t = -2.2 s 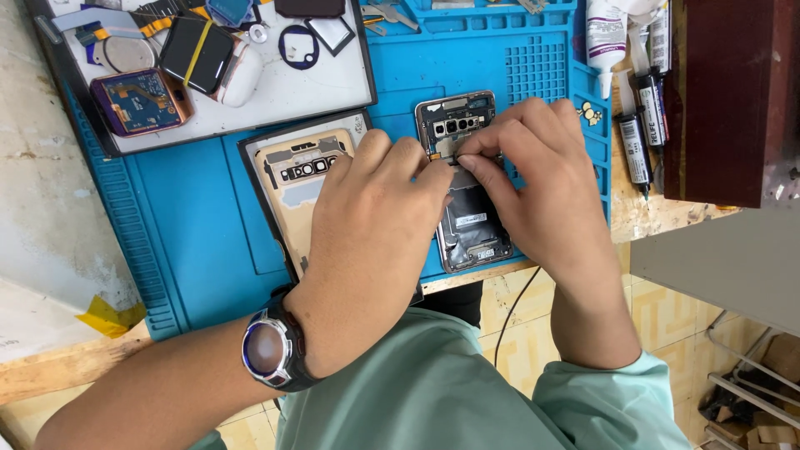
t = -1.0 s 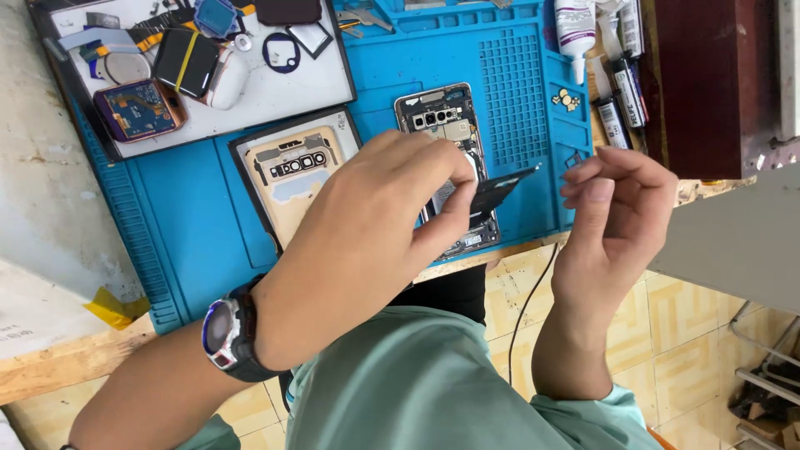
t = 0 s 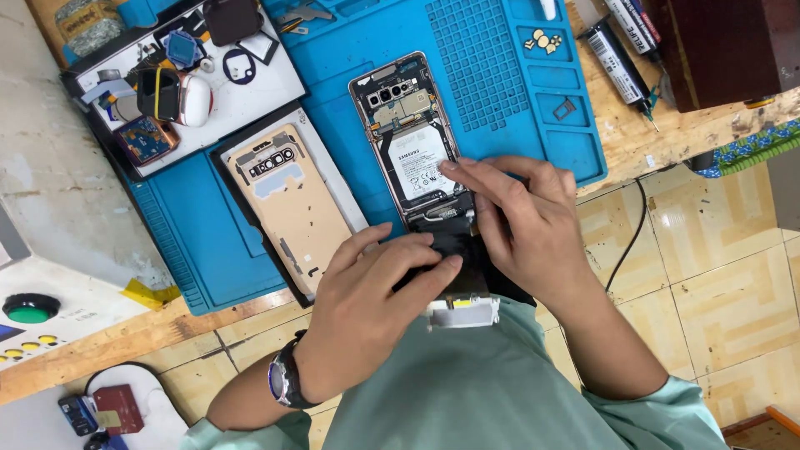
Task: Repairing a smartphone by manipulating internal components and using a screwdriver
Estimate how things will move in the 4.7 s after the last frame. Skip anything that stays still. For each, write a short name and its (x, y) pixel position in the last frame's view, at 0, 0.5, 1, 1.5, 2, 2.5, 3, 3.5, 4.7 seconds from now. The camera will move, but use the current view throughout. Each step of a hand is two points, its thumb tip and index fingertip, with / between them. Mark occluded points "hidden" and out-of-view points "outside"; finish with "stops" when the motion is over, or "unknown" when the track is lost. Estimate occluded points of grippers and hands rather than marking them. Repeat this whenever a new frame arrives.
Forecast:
black wireless charging coil cover: (460, 275) (290, 222) (288, 206) (273, 196) stops
yellow patterned screwdriver with silver cap: hidden hidden hidden hidden (452, 202) (423, 231) (400, 239) (397, 271) (419, 254)
left hand: (426, 265)/(450, 264) (305, 247)/(210, 193) (281, 213)/(208, 163) (399, 259)/(380, 255) (395, 249)/(380, 248) (396, 240)/(388, 236) (389, 239)/(383, 239) (430, 293)/(362, 223) (384, 301)/(376, 288)
right hand: (482, 187)/(452, 162) (500, 199)/(487, 169) outside (658, 134)/(667, 158) (431, 215)/(473, 192) (410, 231)/(432, 234) (400, 243)/(403, 248) (418, 301)/(419, 280) (410, 249)/(429, 266)

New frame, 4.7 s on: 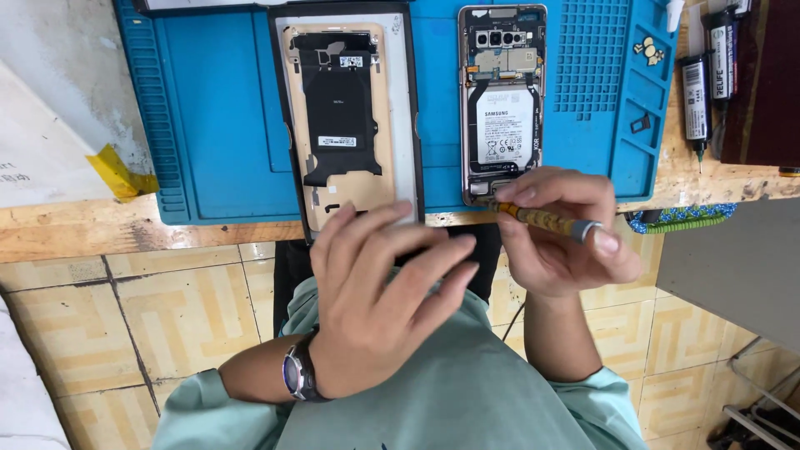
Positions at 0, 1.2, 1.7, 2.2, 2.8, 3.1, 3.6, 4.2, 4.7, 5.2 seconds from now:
yellow patterned screwdriver with silver cap: (548, 221) (587, 185) (567, 194) (563, 202) (569, 201) (571, 199) (599, 191) (641, 170) (657, 174) (667, 157)
left hand: (469, 265)/(466, 248) (359, 197)/(370, 183) (408, 195)/(435, 158) (570, 199)/(580, 158) (510, 290)/(515, 247) (478, 216)/(492, 184) (496, 196)/(496, 190) (372, 190)/(371, 190) (517, 186)/(524, 185) (520, 178)/(535, 174)
right hand: (508, 216)/(595, 235) (550, 186)/(650, 190) (538, 211)/(613, 194) (605, 260)/(587, 205) (539, 233)/(625, 209) (540, 215)/(629, 205) (559, 189)/(665, 186) (600, 169)/(724, 159) (622, 178)/(754, 158) (624, 161)/(751, 139)

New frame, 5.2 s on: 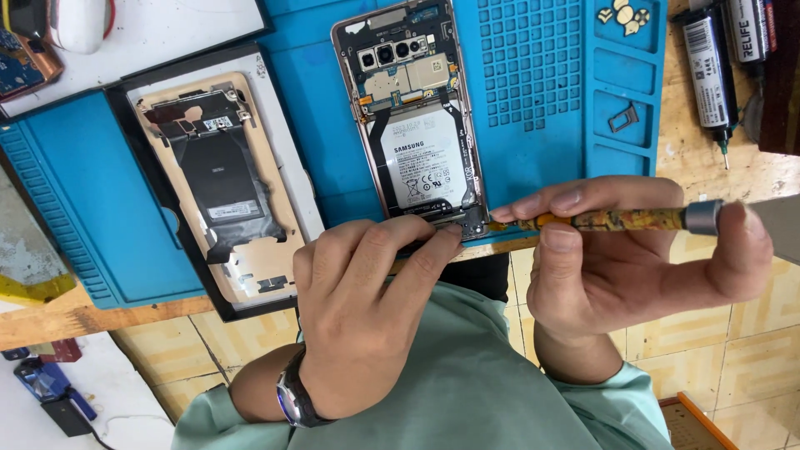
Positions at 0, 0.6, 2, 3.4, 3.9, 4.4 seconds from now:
yellow patterned screwdriver with silver cap: (606, 221) (587, 234) (525, 338) hidden (686, 330) (509, 323)
left hand: (434, 239)/(452, 232) (433, 238)/(450, 233) outside/(470, 323) (263, 289)/(258, 282) (371, 292)/(364, 289) (395, 262)/(411, 241)
right hand: (565, 211)/(716, 218) (532, 228)/(659, 263) outside/(586, 369) unknown

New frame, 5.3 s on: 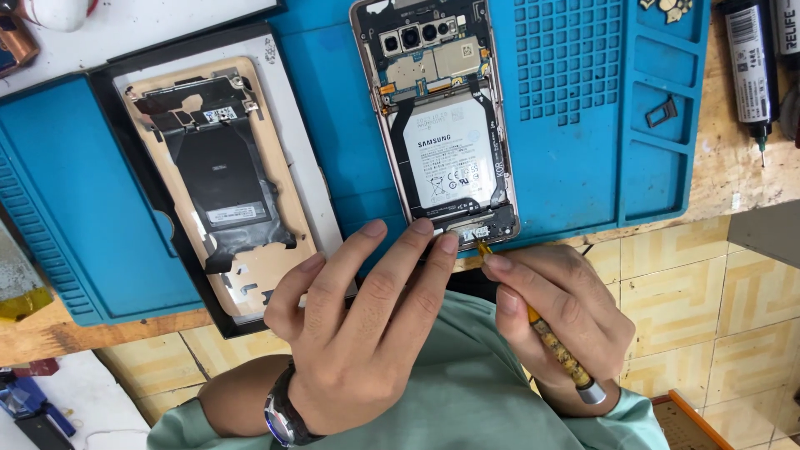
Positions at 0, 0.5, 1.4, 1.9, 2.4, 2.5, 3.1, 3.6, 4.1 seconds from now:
yellow patterned screwdriver with silver cap: (548, 333) (560, 328) (598, 306) (602, 311) (578, 253) (569, 281) (543, 287) (553, 276) (546, 303)
left hand: (435, 266)/(451, 241) (439, 259)/(452, 241) (444, 256)/(453, 242) (437, 265)/(451, 242) (428, 272)/(437, 258) (429, 271)/(434, 261) (417, 269)/(426, 256) (417, 266)/(430, 253) (419, 260)/(432, 252)
right hand: (504, 295)/(501, 264) (520, 292)/(507, 262) (539, 260)/(521, 248) (537, 251)/(523, 251) (482, 243)/(505, 233) (479, 257)/(518, 265) (511, 259)/(614, 348) (531, 263)/(629, 324) (530, 317)/(612, 339)

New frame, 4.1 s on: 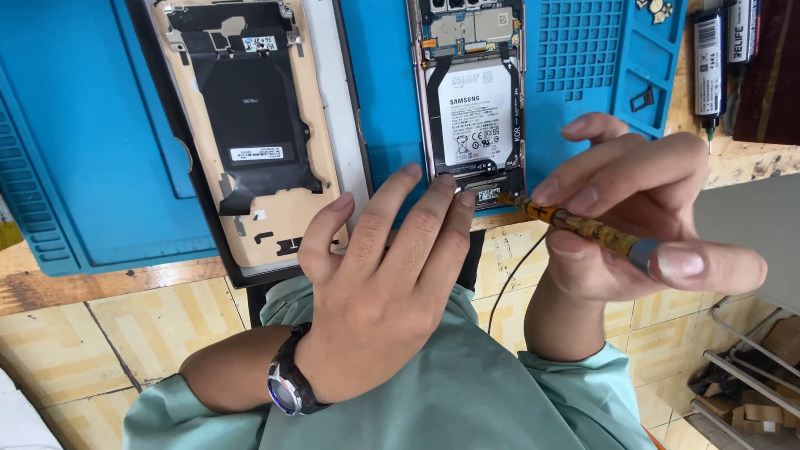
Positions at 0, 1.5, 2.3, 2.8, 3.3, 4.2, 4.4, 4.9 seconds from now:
yellow patterned screwdriver with silver cap: (590, 230) (620, 223) (684, 178) (670, 172) (665, 160) hidden hidden hidden
left hand: (453, 209)/(461, 205) (471, 182)/(487, 206) (524, 168)/(500, 201) (529, 174)/(507, 198) (537, 168)/(504, 200) (243, 201)/(224, 194) (245, 205)/(238, 188) (471, 260)/(442, 247)
right hand: (568, 248)/(657, 246) (577, 245)/(725, 237) (635, 165)/outside (625, 170)/(770, 151) (608, 176)/(734, 127) outside (752, 179)/outside (575, 205)/(594, 198)

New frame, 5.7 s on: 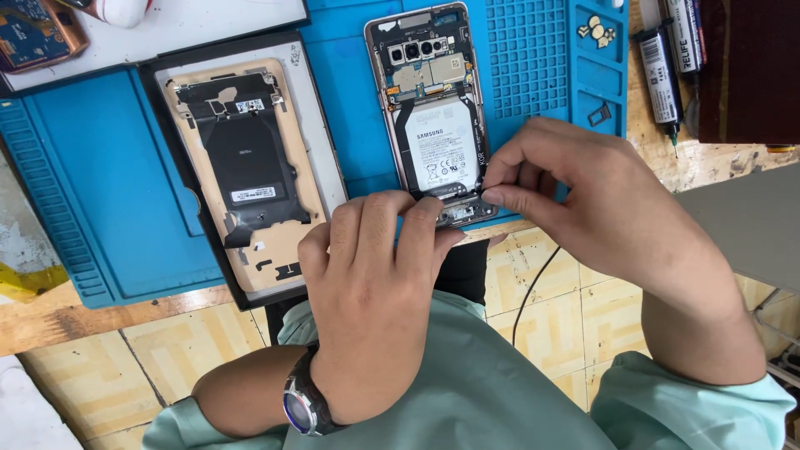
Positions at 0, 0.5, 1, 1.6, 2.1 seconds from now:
left hand: (460, 221)/(428, 207) (451, 236)/(442, 204) (437, 210)/(440, 208) (472, 223)/(461, 204) (460, 206)/(465, 212)

